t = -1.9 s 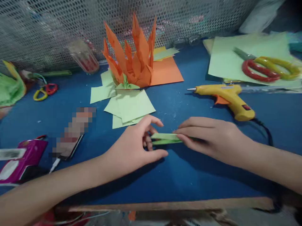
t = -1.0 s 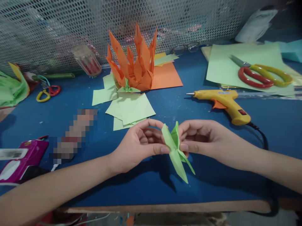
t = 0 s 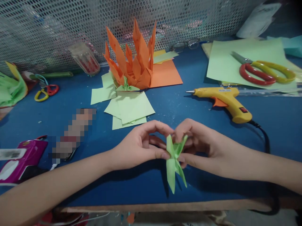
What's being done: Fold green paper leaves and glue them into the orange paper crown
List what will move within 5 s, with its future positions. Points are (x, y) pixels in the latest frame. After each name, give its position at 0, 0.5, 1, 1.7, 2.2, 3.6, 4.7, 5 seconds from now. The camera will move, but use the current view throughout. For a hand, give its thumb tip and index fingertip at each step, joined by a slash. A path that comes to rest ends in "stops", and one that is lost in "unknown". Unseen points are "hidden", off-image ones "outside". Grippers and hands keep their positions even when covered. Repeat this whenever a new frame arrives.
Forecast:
folded green paper leaf: (175, 159) (174, 143) (177, 147) (175, 144) (177, 146) (171, 144) (170, 152) (171, 149)
left hand: (176, 157)/(173, 138) (173, 150)/(170, 142) (173, 152)/(175, 155) (174, 149)/(164, 143) (175, 151)/(167, 147) (171, 138)/(156, 132) (172, 143)/(165, 133) (175, 147)/(166, 129)
right hand: (176, 155)/(178, 146) (185, 139)/(177, 138) (191, 146)/(176, 152) (184, 148)/(175, 151) (197, 156)/(173, 150) (190, 146)/(179, 143) (167, 150)/(173, 153) (167, 145)/(174, 148)

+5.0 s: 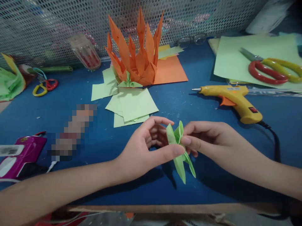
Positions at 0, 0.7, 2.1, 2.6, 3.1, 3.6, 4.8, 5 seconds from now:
folded green paper leaf: (179, 149) (178, 147) (176, 149) (180, 148) (182, 146) (181, 146) (172, 144) (171, 147)
left hand: (184, 148)/(173, 128) (170, 139)/(179, 134) (170, 144)/(168, 131) (176, 158)/(172, 139) (176, 145)/(176, 133) (170, 149)/(172, 132) (177, 143)/(176, 136) (173, 146)/(175, 141)
right hand: (175, 145)/(182, 148) (177, 142)/(182, 146) (176, 153)/(169, 132) (180, 146)/(172, 142) (181, 144)/(178, 140) (183, 150)/(171, 144) (182, 144)/(177, 147) (182, 147)/(177, 149)

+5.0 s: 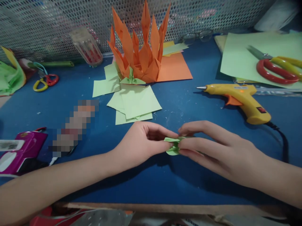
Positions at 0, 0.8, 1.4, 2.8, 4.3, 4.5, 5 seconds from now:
folded green paper leaf: (176, 146) (177, 148) (176, 144) (179, 148) (177, 151) (178, 149) (182, 141)
left hand: (178, 145)/(180, 139) (179, 149)/(181, 140) (177, 146)/(180, 139) (183, 152)/(178, 139) (176, 152)/(181, 147) (178, 147)/(180, 143) (187, 156)/(178, 129)
right hand: (187, 146)/(181, 148) (186, 145)/(185, 149) (189, 149)/(181, 149) (186, 143)/(177, 144) (184, 148)/(179, 151) (184, 148)/(179, 150) (183, 141)/(182, 145)

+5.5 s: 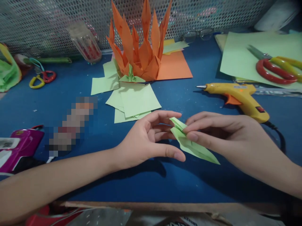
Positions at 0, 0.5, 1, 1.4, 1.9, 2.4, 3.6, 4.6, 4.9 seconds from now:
folded green paper leaf: (189, 141) (186, 145) (184, 149) (187, 158) (185, 157) (187, 157) (181, 134) (185, 138) (186, 140)
left hand: (186, 162)/(182, 118) (194, 143)/(180, 140) (185, 131)/(174, 147) (187, 137)/(170, 153) (193, 136)/(179, 155) (207, 163)/(179, 160) (198, 152)/(188, 140) (191, 151)/(183, 149) (196, 160)/(180, 135)
right hand: (184, 136)/(185, 138) (182, 155)/(184, 137) (181, 145)/(195, 158) (179, 147)/(197, 160) (178, 151)/(190, 160) (181, 153)/(194, 165) (180, 143)/(189, 157) (180, 147)/(180, 156) (181, 148)/(183, 160)

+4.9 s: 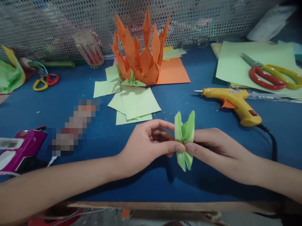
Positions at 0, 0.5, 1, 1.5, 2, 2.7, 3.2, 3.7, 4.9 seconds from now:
folded green paper leaf: (184, 140) (187, 135) (186, 134) (186, 135) (183, 137) (181, 144) (182, 147) (187, 140) (180, 136)
left hand: (193, 158)/(179, 136) (194, 167)/(179, 141) (197, 168)/(180, 149) (193, 168)/(179, 153) (191, 147)/(179, 142) (182, 146)/(179, 127) (180, 151)/(180, 138) (188, 146)/(184, 137) (180, 130)/(176, 122)
right hand: (180, 148)/(181, 159) (185, 140)/(192, 155) (184, 141)/(185, 153) (181, 144)/(183, 156) (181, 142)/(185, 153) (189, 141)/(182, 114) (192, 141)/(178, 137) (196, 146)/(192, 143) (190, 143)/(181, 141)

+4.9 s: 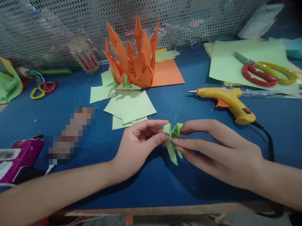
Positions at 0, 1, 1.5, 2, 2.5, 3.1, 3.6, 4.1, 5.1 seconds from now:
folded green paper leaf: (173, 139) (169, 148) (171, 156) (174, 153) (175, 156) (175, 149) (176, 142) (176, 145) (174, 144)
left hand: (171, 134)/(168, 126) (171, 137)/(164, 118) (176, 150)/(168, 122) (177, 148)/(168, 116) (182, 151)/(166, 121) (179, 147)/(166, 128) (175, 139)/(170, 140) (175, 140)/(172, 139) (177, 150)/(175, 149)
right hand: (183, 146)/(174, 145) (171, 143)/(177, 150) (171, 145)/(185, 155) (174, 140)/(183, 153) (176, 144)/(183, 155) (174, 137)/(185, 151) (174, 150)/(177, 147) (176, 153)/(178, 146) (173, 152)/(179, 144)

